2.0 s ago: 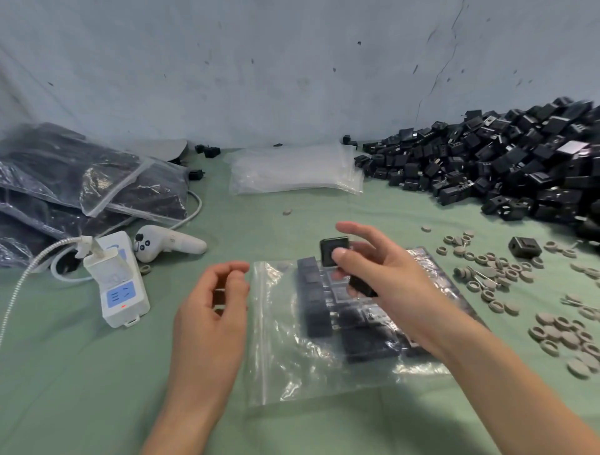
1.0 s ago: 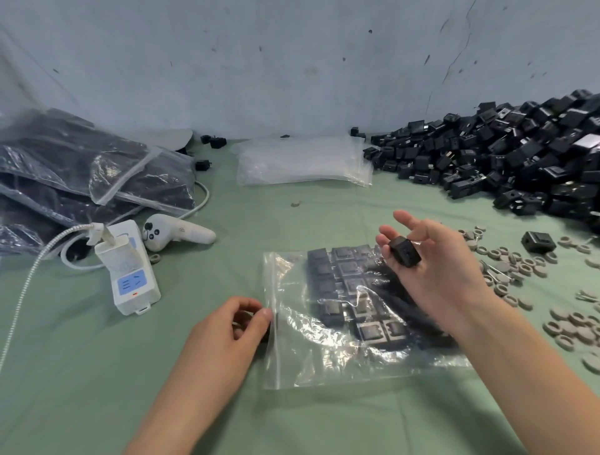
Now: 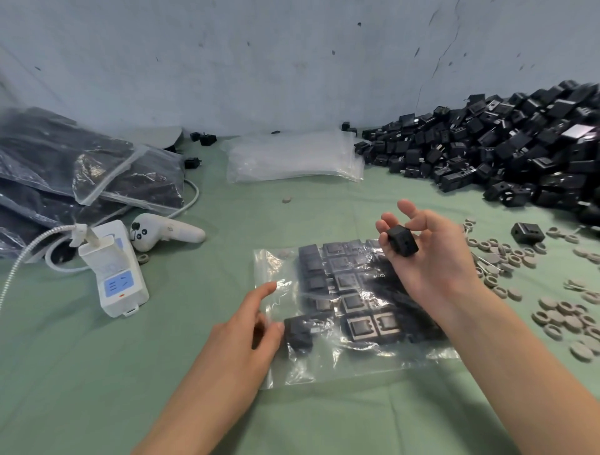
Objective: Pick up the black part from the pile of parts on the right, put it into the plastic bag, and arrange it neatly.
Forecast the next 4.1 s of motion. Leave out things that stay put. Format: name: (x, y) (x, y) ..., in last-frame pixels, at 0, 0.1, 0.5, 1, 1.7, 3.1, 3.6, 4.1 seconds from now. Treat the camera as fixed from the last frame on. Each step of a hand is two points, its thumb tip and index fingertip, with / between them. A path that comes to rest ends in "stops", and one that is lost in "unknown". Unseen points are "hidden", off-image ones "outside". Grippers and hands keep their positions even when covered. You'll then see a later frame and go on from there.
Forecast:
black plug adapter: (297, 333) (299, 333) (301, 332) (301, 340) (326, 337) stops
black plug adapter: (402, 240) (401, 241) (401, 242) (400, 242) (400, 242) (416, 217) (491, 207) (575, 248)
left hand: (280, 321)/(281, 284) (280, 321)/(282, 284) (289, 321)/(291, 284) (278, 323)/(297, 290) (294, 341)/(303, 292) (238, 247)/(251, 241) (294, 222)/(301, 212) (520, 200)/(504, 169)
right hand: (403, 226)/(395, 202) (402, 228)/(394, 204) (401, 228)/(395, 203) (400, 226)/(393, 201) (400, 227)/(395, 202) (406, 214)/(408, 205) (497, 195)/(469, 206) (572, 226)/(571, 225)

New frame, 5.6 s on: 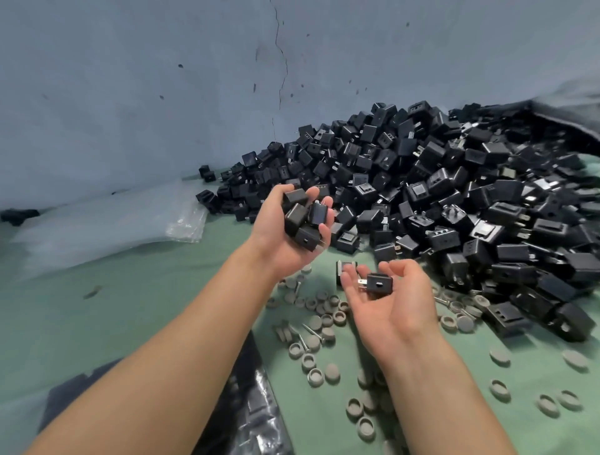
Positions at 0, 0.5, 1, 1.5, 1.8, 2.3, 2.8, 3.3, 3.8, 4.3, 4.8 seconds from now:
black plug adapter: (378, 284) (338, 289) (289, 295) (192, 362) (202, 370) (191, 344) (160, 295) (166, 290) (178, 281) (175, 276) (97, 316)
handful of black plug adapters: (306, 219) (346, 231) (264, 302) (163, 361) (174, 367) (164, 344) (141, 305) (149, 302) (162, 290) (159, 288) (74, 325)
black plug adapter: hidden hidden outside outside outside outside outside (21, 418) (43, 381) stops
left hand: (308, 189)/(321, 193) (370, 201)/(373, 234) (17, 272)/(52, 252) outside outside outside outside outside (25, 398)/(35, 358) outside/(3, 407) outside/(1, 361)
right hand: (378, 259)/(370, 257) (362, 241)/(347, 239) (279, 267)/(261, 265) (168, 333)/(154, 317) (187, 337)/(168, 326) (166, 316)/(150, 303) (141, 283)/(121, 281) (149, 280)/(132, 278) (164, 270)/(147, 268) (164, 263)/(147, 264) (79, 299)/(55, 301)

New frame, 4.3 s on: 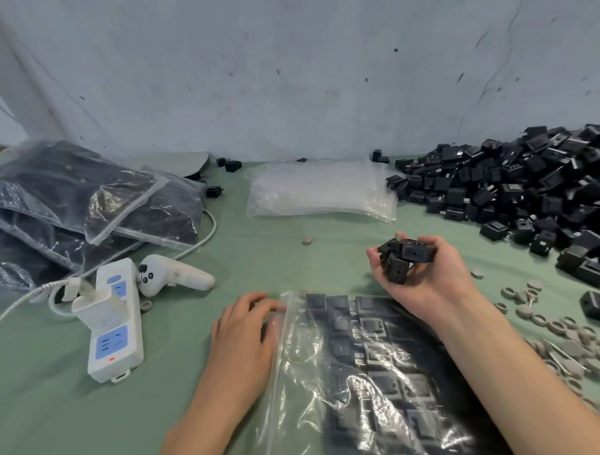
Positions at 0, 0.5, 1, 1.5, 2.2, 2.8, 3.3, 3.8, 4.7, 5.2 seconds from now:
black plug adapter: (418, 251) (368, 267) (371, 276) (380, 278) (380, 278) (364, 288) (352, 310) (379, 274) (376, 282) (369, 283)
handful of black plug adapters: (399, 258) (349, 267) (354, 265) (364, 268) (365, 268) (344, 275) (333, 304) (369, 266) (368, 277) (361, 276)
black plug adapter: hidden (343, 281) (278, 275) (263, 340) (293, 326) (315, 324) stops
black plug adapter: hidden hidden hidden hidden hidden (325, 260) (291, 287) (250, 344) (301, 354) (309, 350)
black plug adapter: hidden hidden hidden hidden hidden hidden (319, 301) (356, 257) (358, 270) (349, 267)
left hand: (275, 314)/(285, 309) (344, 296)/(335, 280) (300, 284)/(272, 271) (285, 348)/(272, 320) (315, 338)/(306, 323) (272, 291)/(281, 280) (295, 288)/(295, 271) (261, 355)/(264, 322) (297, 375)/(295, 353) (310, 373)/(309, 351)
right hand: (409, 237)/(394, 234) (357, 248)/(338, 244) (362, 241)/(346, 238) (368, 247)/(356, 240) (365, 248)/(353, 241) (335, 261)/(322, 246) (312, 279)/(286, 266) (352, 244)/(337, 235) (356, 253)/(346, 250) (348, 260)/(341, 254)

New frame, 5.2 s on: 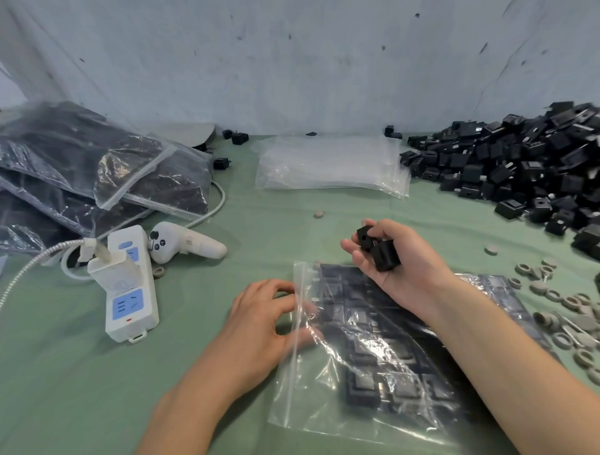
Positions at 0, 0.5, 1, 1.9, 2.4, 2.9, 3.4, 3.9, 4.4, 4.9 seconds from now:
black plug adapter: (385, 254) (363, 272) (347, 265) hidden hidden hidden (368, 255) (299, 263) (245, 331) (283, 365)
black plug adapter: (366, 238) (332, 230) (280, 274) (288, 352) (305, 360) (332, 347) stops
left hand: (328, 337)/(325, 317) (268, 269)/(280, 261) (274, 275)/(270, 266) (284, 364)/(294, 330) (293, 375)/(297, 339) (323, 363)/(305, 349) (264, 302)/(274, 294) (281, 273)/(290, 265) (247, 343)/(244, 319) (270, 387)/(284, 330)
right hand: (365, 231)/(357, 225) (326, 234)/(323, 207) (301, 267)/(292, 229) (348, 239)/(331, 237) (348, 239)/(332, 237) (348, 241)/(331, 239) (364, 233)/(337, 223) (288, 277)/(285, 224) (353, 274)/(341, 238) (421, 317)/(404, 294)

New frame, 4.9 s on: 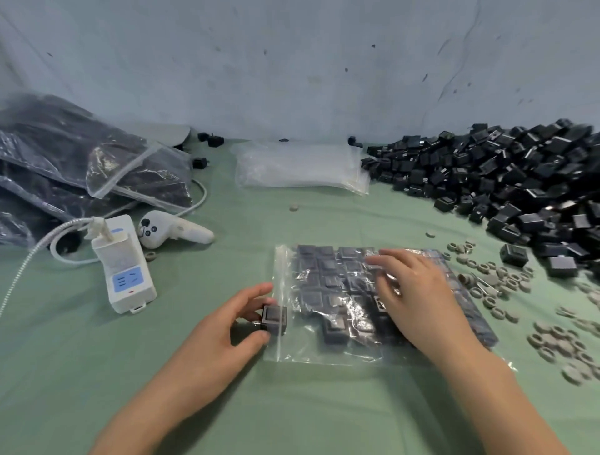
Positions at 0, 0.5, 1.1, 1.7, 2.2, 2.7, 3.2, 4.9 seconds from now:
black plug adapter: (273, 318) (290, 330) (299, 326) (311, 327) (315, 332) (315, 329) hidden hidden
left hand: (263, 335)/(275, 288) (269, 334)/(278, 290) (274, 330)/(286, 283) (274, 326)/(291, 285) (278, 319)/(287, 284) (264, 294)/(276, 278) (429, 252)/(423, 222) (509, 167)/(510, 179)
right hand: (377, 275)/(365, 262) (351, 283)/(337, 274) (353, 276)/(340, 268) (354, 277)/(340, 266) (312, 312)/(303, 286) (340, 275)/(326, 255) (539, 249)/(535, 240) (532, 242)/(526, 231)

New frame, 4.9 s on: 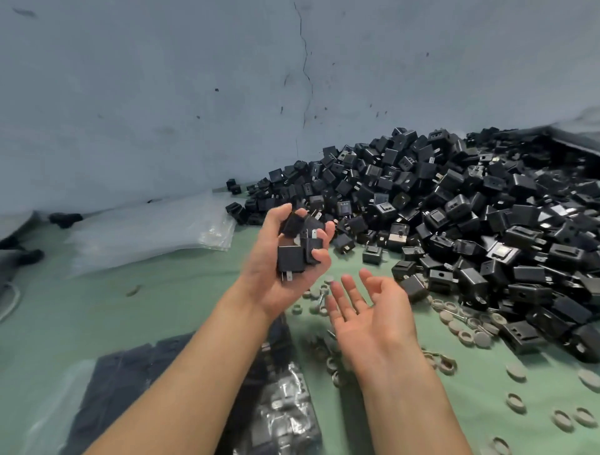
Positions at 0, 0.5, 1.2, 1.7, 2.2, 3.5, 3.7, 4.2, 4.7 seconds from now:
handful of black plug adapters: (300, 244) (239, 310) (396, 308) (376, 298) (295, 299) (243, 321) (241, 323) (246, 322) (249, 323)
black plug adapter: hidden hidden (358, 235) (312, 243) outside outside (54, 418) (71, 397) (69, 397)
left hand: (301, 205)/(311, 217) (236, 256)/(258, 251) (364, 238)/(364, 222) (333, 240)/(321, 232) outside (33, 426)/(29, 422) (41, 417)/(42, 400) (58, 418)/(41, 382) (73, 397)/(50, 361)

